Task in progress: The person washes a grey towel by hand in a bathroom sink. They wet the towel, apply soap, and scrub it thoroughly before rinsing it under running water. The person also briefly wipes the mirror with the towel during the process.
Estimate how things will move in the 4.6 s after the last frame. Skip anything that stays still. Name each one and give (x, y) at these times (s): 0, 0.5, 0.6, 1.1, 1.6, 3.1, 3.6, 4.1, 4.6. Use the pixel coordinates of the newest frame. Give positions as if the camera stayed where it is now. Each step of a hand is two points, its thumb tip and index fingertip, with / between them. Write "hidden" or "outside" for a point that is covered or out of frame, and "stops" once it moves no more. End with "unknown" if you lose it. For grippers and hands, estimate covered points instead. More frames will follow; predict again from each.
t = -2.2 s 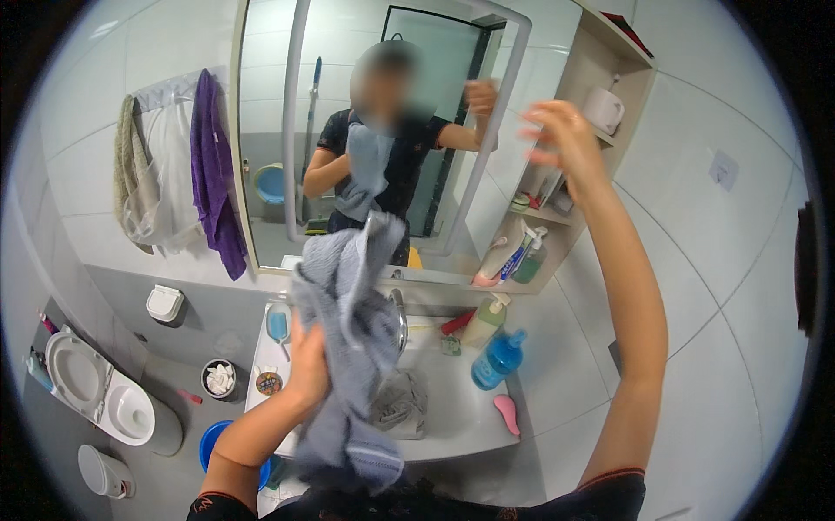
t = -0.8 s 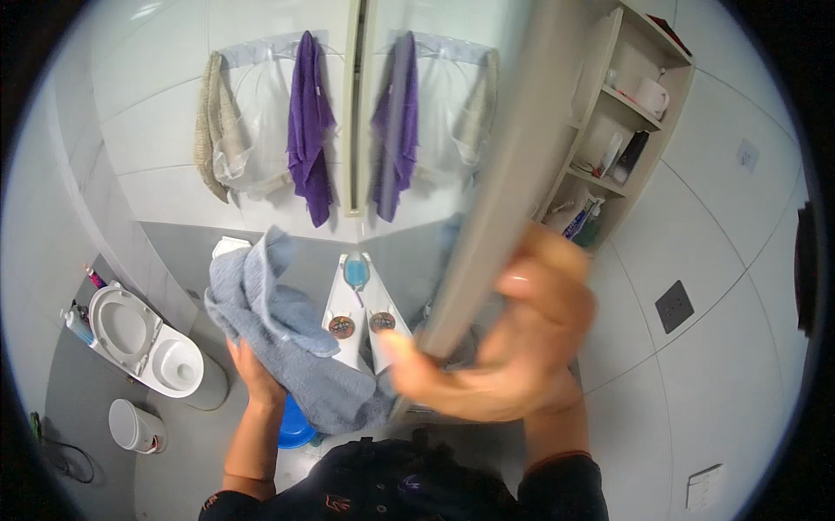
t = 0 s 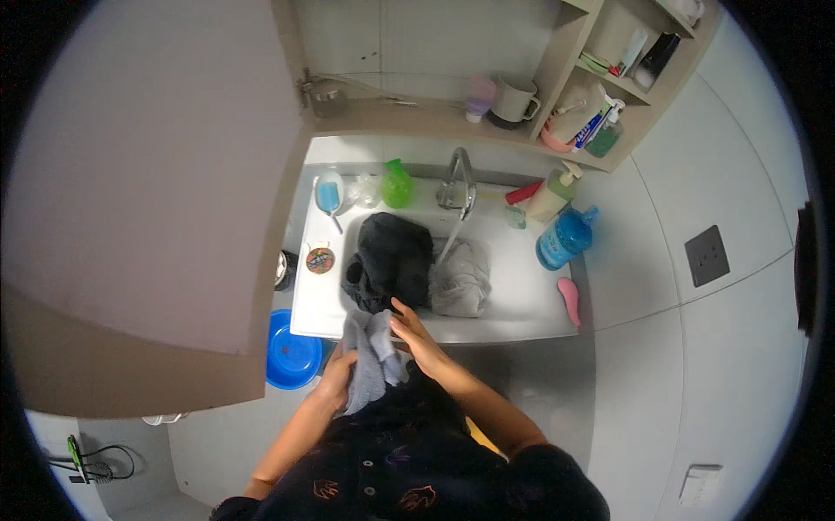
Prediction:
grey-blue towel: (370, 357) (442, 284) (445, 284) (447, 280) (439, 280) (420, 291) (417, 295) stops
left hand: (364, 352)/(367, 332) (443, 267)/(418, 255) (441, 261)/(419, 255) (436, 239)/(446, 245) (423, 228)/(438, 233) (397, 254)/(403, 257) (392, 261)/(401, 263) (389, 273)/(389, 270) (399, 281)/(397, 271)
right hand: (391, 319)/(395, 303) (469, 252)/(460, 250) (472, 242)/(457, 240) (461, 233)/(458, 221) (447, 251)/(443, 245) (459, 219)/(457, 216) (459, 221)/(453, 220) (453, 226)/(452, 225) (450, 239)/(442, 243)

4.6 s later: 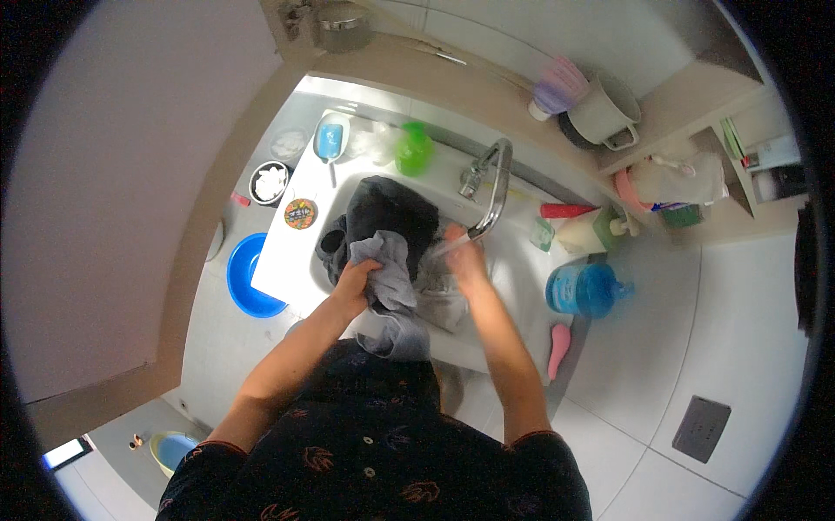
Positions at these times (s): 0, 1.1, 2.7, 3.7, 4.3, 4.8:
grey-blue towel: (390, 289) (391, 301) (234, 360) (146, 352) (249, 381) (274, 280)
left hand: (379, 266)/(382, 250) (430, 266)/(428, 262) (219, 321)/(241, 310) (112, 340)/(131, 315) (230, 344)/(264, 344) (192, 389)/(189, 375)
right hand: (457, 232)/(448, 230) (396, 210)/(389, 206) (221, 362)/(212, 333) (179, 434)/(153, 420) (241, 404)/(254, 328) (303, 222)/(313, 187)

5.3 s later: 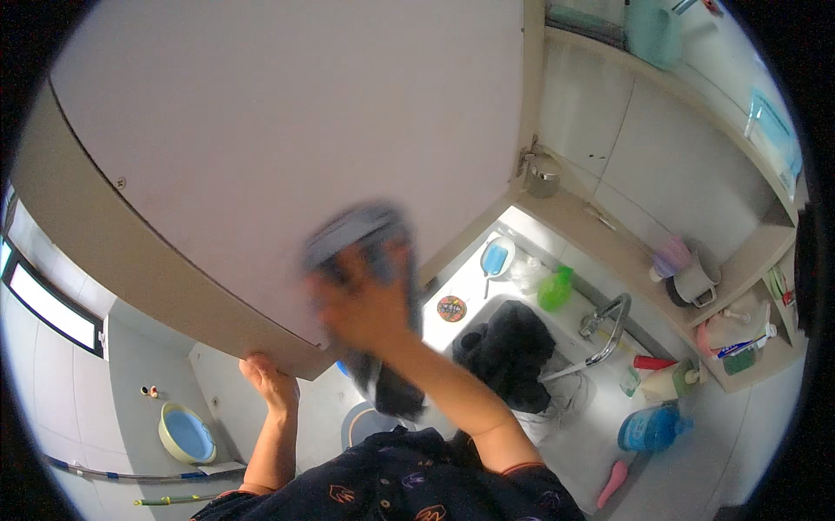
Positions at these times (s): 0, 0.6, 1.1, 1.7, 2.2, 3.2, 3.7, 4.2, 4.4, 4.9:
grey-blue towel: (369, 300) (405, 267) (366, 204) (407, 190) (338, 303) (210, 360) (232, 352) (244, 328) (251, 340) (259, 316)
mirrored cabinet door: (287, 156) (290, 146) (269, 123) (269, 96) (284, 63) (233, 110) (233, 110) (189, 213) (168, 232) (251, 196)
left hand: (245, 359)/(259, 334) (244, 359)/(252, 329) (251, 356)/(260, 329) (267, 346)/(280, 324) (281, 338)/(293, 313) (191, 327)/(205, 314) (215, 336)/(231, 318) (218, 354)/(247, 326) (244, 342)/(270, 307) (241, 341)/(277, 294)
right hand: (324, 300)/(317, 260) (374, 259)/(375, 225) (320, 178)/(327, 114) (351, 51)/outside (311, 306)/(287, 285) (207, 410)/(178, 394) (271, 380)/(263, 346) (258, 374)/(255, 335) (254, 361)/(251, 332) (302, 398)/(337, 369)

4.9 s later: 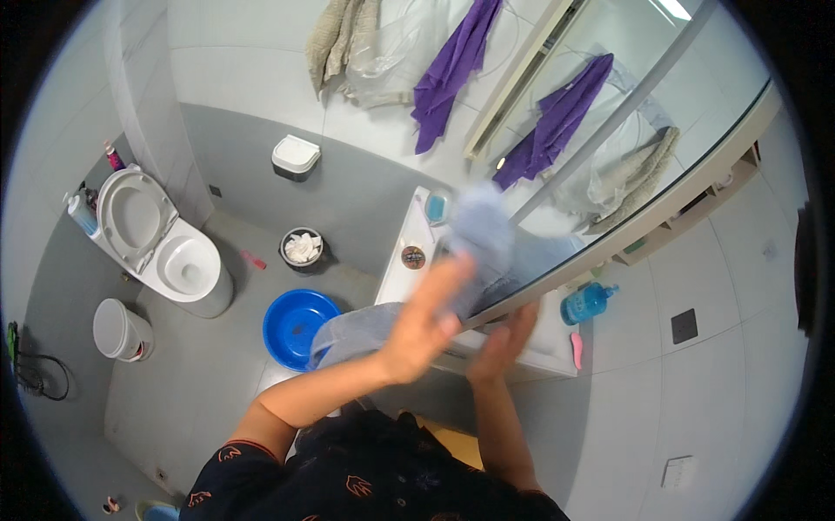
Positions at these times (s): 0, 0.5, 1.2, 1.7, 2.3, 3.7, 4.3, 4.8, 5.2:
grey-blue towel: (450, 276) (456, 254) (475, 260) (442, 263) (454, 194) (509, 266) (473, 370) (281, 352) (453, 395)
mirrored cabinet door: (613, 163) (617, 155) (581, 145) (617, 163) (610, 141) (629, 146) stops
left hand: (446, 313)/(449, 249) (471, 234)/(500, 211) (481, 254)/(505, 220) (461, 204)/(474, 194) (524, 117)/(539, 107) (530, 203)/(533, 89) (475, 349)/(459, 25) unknown
right hand: (503, 333)/(521, 289) (488, 323)/(493, 282) (524, 307)/(520, 249) (492, 212)/(481, 194) (562, 137)/(549, 118) (510, 333)/(539, 283) (491, 424)/(491, 254) (339, 444)/(320, 401) outside/(553, 452)

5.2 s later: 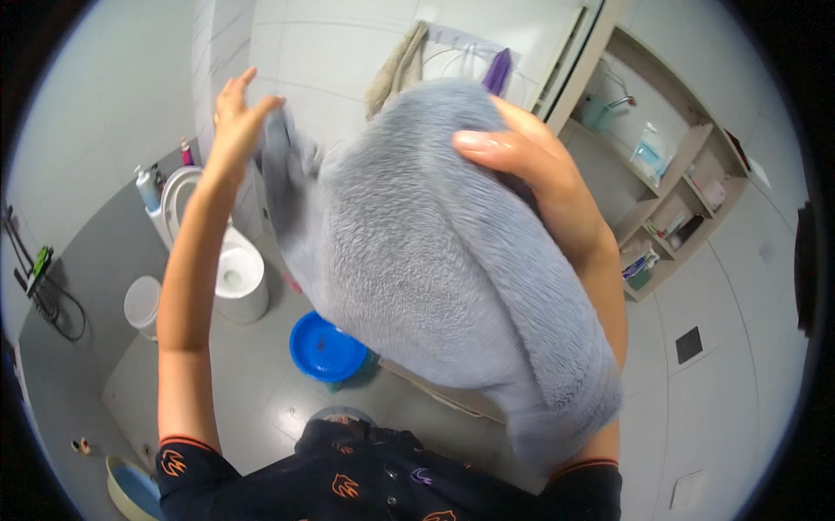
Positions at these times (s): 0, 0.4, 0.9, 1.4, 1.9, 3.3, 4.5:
grey-blue towel: (437, 254) (433, 208) (415, 79) (382, 130) (418, 78) (610, 104) (607, 100)
mirrored cabinet door: (581, 72) (581, 72) (581, 72) (581, 72) (581, 72) (581, 72) (578, 22)
left hand: (286, 95)/(273, 67) (439, 418)/(390, 303) outside outside outside outside outside/(632, 0)
right hand: (469, 142)/(435, 136) (465, 59)/(449, 69) outside outside outside outside/(682, 5) unknown

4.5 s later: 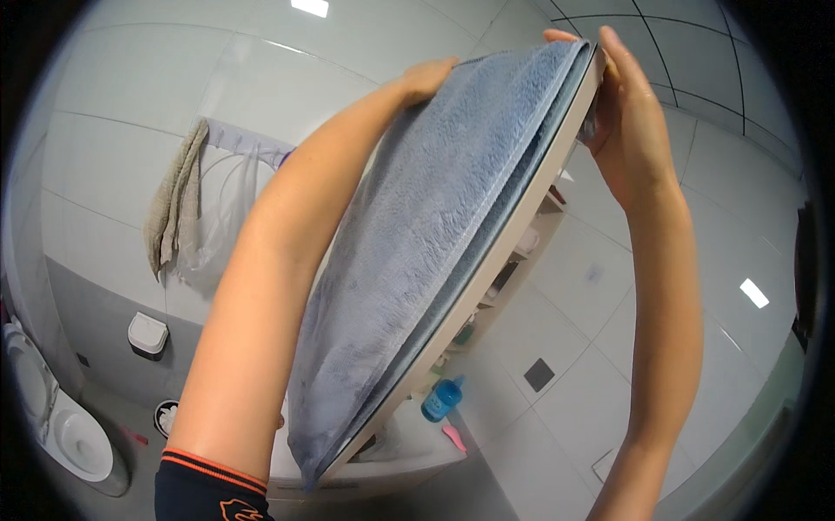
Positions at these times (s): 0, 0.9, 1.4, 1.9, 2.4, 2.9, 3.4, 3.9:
grey-blue towel: (417, 228) (411, 218) (389, 293) (449, 310) (469, 277) (432, 234) (430, 237) (470, 258)
mirrored cabinet door: (450, 254) (450, 229) (431, 297) (465, 296) (486, 286) (490, 257) (481, 257) (465, 253)
left hand: (456, 65)/(456, 69) (426, 74)/(430, 71) (429, 234)/(442, 140) (517, 287)/(523, 209) (493, 176)/(499, 149) (451, 78)/(435, 84) (454, 87)/(436, 78) (520, 199)/(535, 177)
right hand: (605, 37)/(545, 42) (591, 66)/(540, 53) (613, 77)/(533, 64) (622, 183)/(570, 147) (604, 215)/(579, 204) (608, 227)/(586, 220) (595, 223)/(577, 219) (578, 223)/(567, 217)

